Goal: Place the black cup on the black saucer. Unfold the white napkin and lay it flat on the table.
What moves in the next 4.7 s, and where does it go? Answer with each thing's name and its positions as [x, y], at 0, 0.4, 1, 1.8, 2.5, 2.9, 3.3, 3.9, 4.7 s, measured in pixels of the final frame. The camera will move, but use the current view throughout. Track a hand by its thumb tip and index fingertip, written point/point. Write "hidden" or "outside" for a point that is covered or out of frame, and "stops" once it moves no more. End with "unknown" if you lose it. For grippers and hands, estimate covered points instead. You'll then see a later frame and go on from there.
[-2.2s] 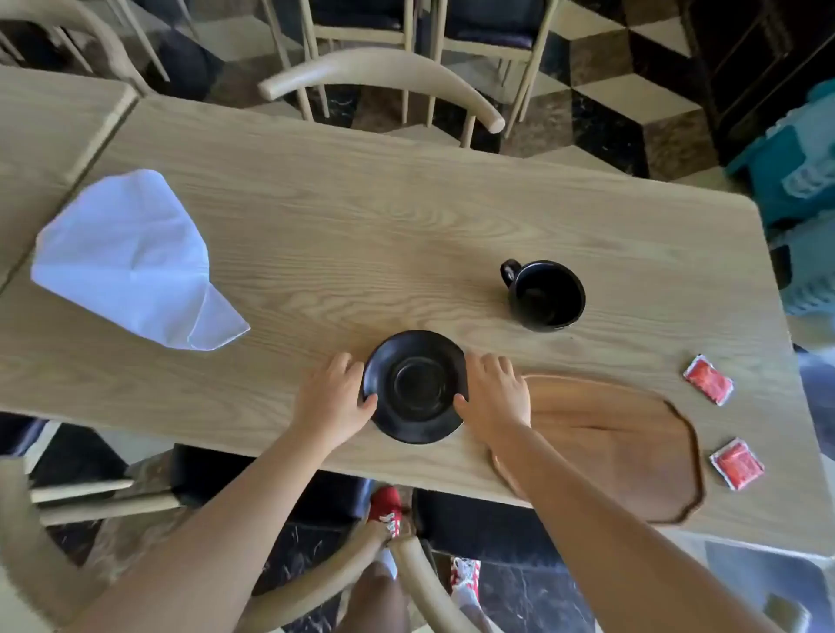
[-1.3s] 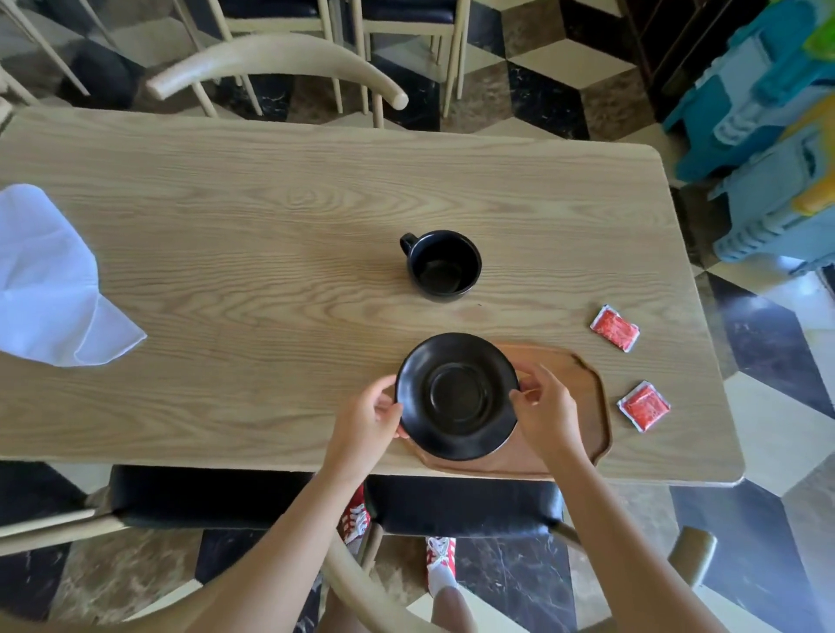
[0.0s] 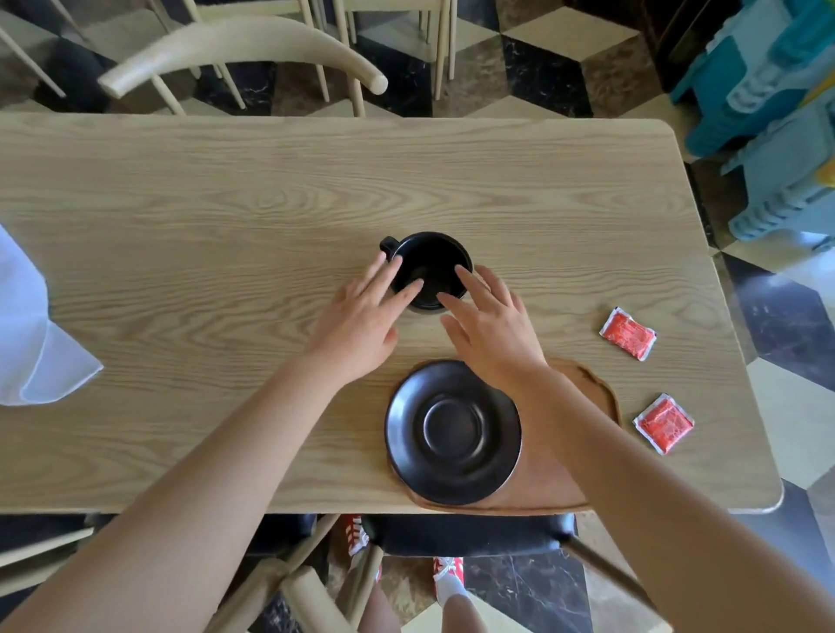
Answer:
black cup: [429, 271] [429, 271] [439, 299] [457, 430] stops
left hand: [389, 324]/[415, 277] [401, 314]/[385, 266] [391, 305]/[378, 269] [410, 441]/[401, 402] [414, 443]/[408, 407] [415, 444]/[406, 409] [378, 436]/[374, 416] outside outside
right hand: [446, 316]/[444, 300] [457, 292]/[458, 258] [483, 307]/[478, 271] [500, 429]/[495, 398] [501, 432]/[499, 389] [502, 428]/[498, 387] [478, 410]/[480, 392] outside/[2, 458] outside

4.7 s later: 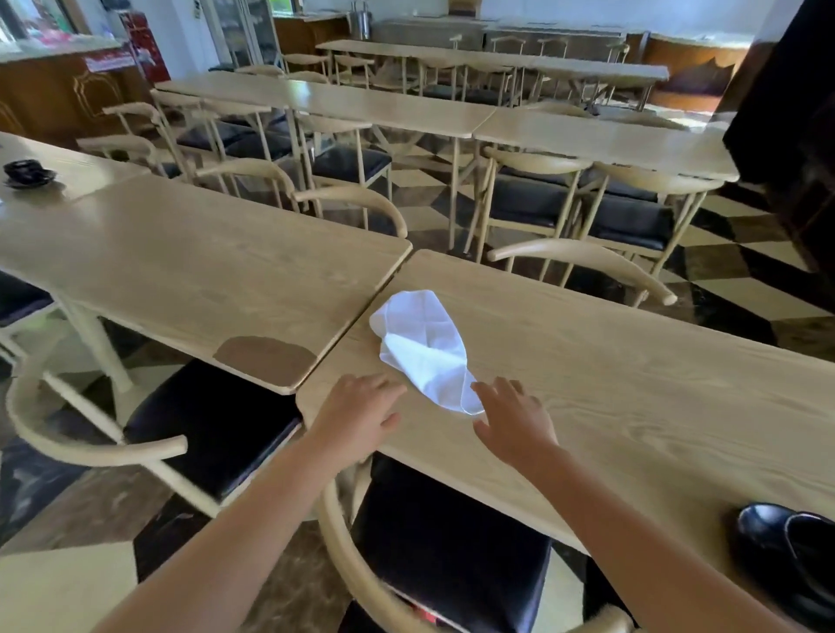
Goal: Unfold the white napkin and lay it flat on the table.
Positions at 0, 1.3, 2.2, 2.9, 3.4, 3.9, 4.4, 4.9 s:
white cloth napkin: [425, 348] [424, 349] [512, 364] [536, 235] [501, 387] [499, 398] stops
left hand: [396, 408]/[400, 388] [462, 355]/[466, 367] [437, 272]/[429, 273] [425, 166]/[430, 175] [380, 409]/[378, 412] [401, 423]/[409, 393] [428, 404]/[433, 376] [478, 386]/[488, 361]
right hand: [480, 414]/[477, 383] [484, 360]/[464, 351] [618, 293]/[614, 297] [707, 215]/[701, 215] [564, 488]/[561, 492] [533, 483]/[548, 466] [550, 459]/[576, 442] [510, 397]/[528, 378]

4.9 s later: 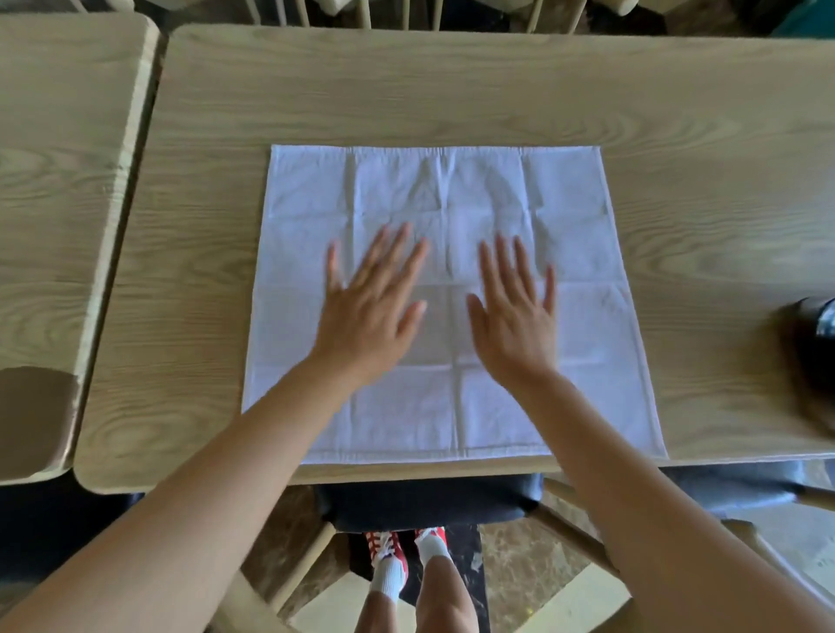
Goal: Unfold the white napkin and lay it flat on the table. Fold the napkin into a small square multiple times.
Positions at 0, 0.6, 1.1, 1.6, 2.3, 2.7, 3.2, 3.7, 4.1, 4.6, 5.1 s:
white cloth napkin: [447, 290] [447, 290] [447, 290] [447, 290] [447, 290] [456, 301] [440, 327] [440, 288] [429, 279] [428, 268] [432, 299]
left hand: [415, 297]/[415, 241] [347, 252]/[328, 205] [366, 199]/[357, 155] [346, 206]/[322, 153] [319, 473]/[332, 451] [318, 475]/[316, 469] [299, 454]/[301, 460] [272, 232]/[280, 229] [291, 205]/[298, 207] [295, 196]/[302, 194] [417, 277]/[418, 232]
right hand: [475, 293]/[490, 243] [559, 253]/[583, 210] [495, 190]/[504, 149] [535, 211]/[554, 160] [582, 459]/[568, 436] [594, 436]/[585, 436] [625, 447]/[619, 452] [560, 213]/[560, 209] [525, 197]/[524, 198] [525, 186]/[517, 183] [440, 266]/[438, 226]

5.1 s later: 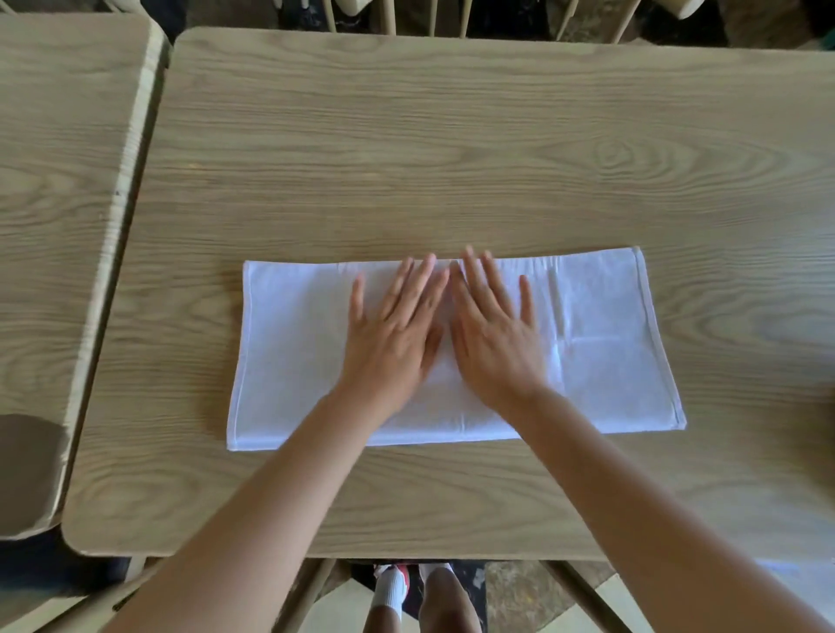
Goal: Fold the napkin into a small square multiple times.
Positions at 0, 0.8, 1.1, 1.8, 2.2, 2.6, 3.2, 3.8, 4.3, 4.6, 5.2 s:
white cloth napkin: [450, 350] [450, 350] [450, 350] [450, 350] [450, 350] [430, 408] [375, 420] [345, 407] [347, 403] [344, 402] [426, 437]
left hand: [433, 328]/[435, 276] [395, 345]/[381, 286] [430, 382]/[431, 332] [362, 394]/[323, 321] [486, 443]/[476, 374] [482, 498]/[467, 424] [441, 308]/[436, 322] [234, 363]/[231, 365] [209, 379]/[218, 371] [202, 385]/[213, 374] [360, 404]/[371, 361]
right hand: [458, 318]/[458, 270] [483, 359]/[510, 300] [448, 385]/[456, 332] [629, 390]/[672, 349] [658, 412]/[657, 401] [679, 455]/[675, 451] [431, 435]/[429, 456] [220, 493]/[205, 478] [214, 516]/[215, 511] [282, 437]/[283, 395] [429, 431]/[440, 370]

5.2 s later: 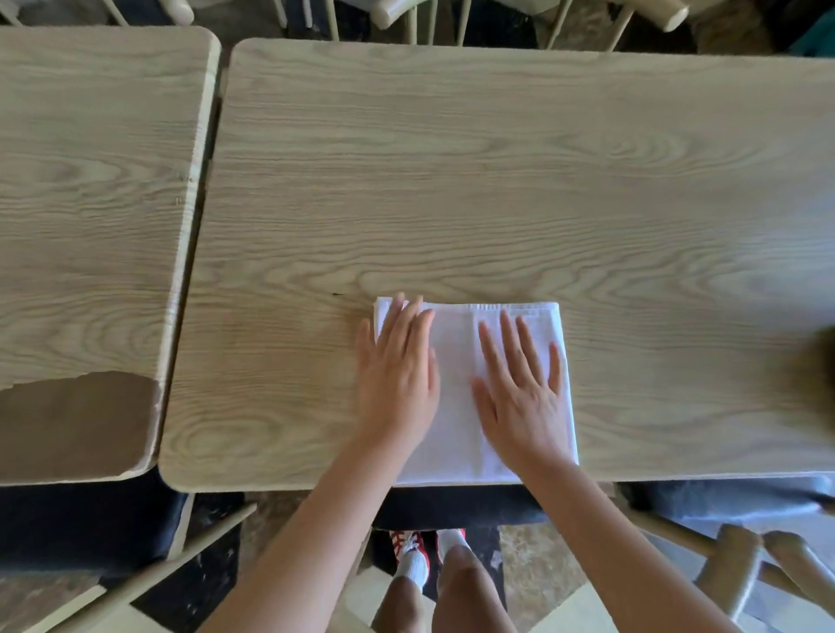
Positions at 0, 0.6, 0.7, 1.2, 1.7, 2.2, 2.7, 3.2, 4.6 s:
white cloth napkin: [467, 392] [467, 392] [467, 392] [467, 392] [467, 392] [469, 419] [469, 377] [465, 371] [461, 399]
left hand: [422, 351]/[428, 316] [433, 368]/[425, 315] [436, 365]/[421, 310] [453, 449]/[454, 393] [417, 493]/[413, 402] [358, 471]/[393, 433] [387, 396]/[376, 408] [388, 376]/[375, 373] [439, 359]/[469, 316]
right hand: [481, 375]/[487, 323] [534, 358]/[558, 308] [535, 359]/[561, 307] [503, 447]/[516, 392] [523, 492]/[542, 406] [586, 461]/[550, 427] [568, 399]/[570, 407] [561, 385]/[565, 398] [494, 502]/[513, 439]

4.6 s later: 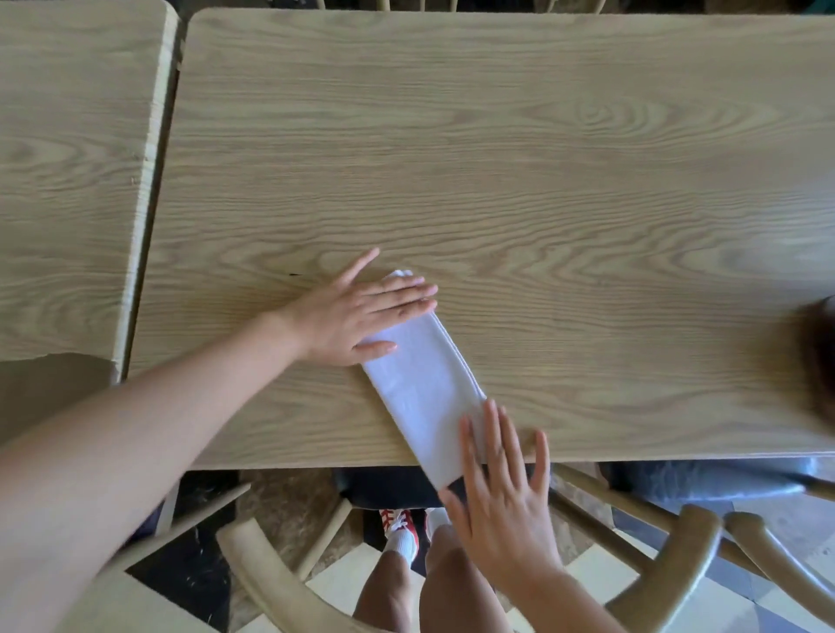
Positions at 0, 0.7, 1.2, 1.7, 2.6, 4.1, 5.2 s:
white cloth napkin: [424, 380] [425, 370] [424, 359] [427, 359] [423, 318] [445, 323] [464, 334]
left hand: [396, 340]/[428, 296] [455, 346]/[477, 296] [377, 408]/[404, 372] [386, 394]/[400, 369] [385, 334]/[397, 268] [438, 332]/[421, 284] [418, 315]/[422, 329]
right hand: [448, 481]/[472, 420] [481, 446]/[459, 421] [466, 416]/[456, 413] [463, 385]/[453, 363] [458, 324]/[482, 266] [458, 333]/[458, 283] [526, 287]/[521, 324]

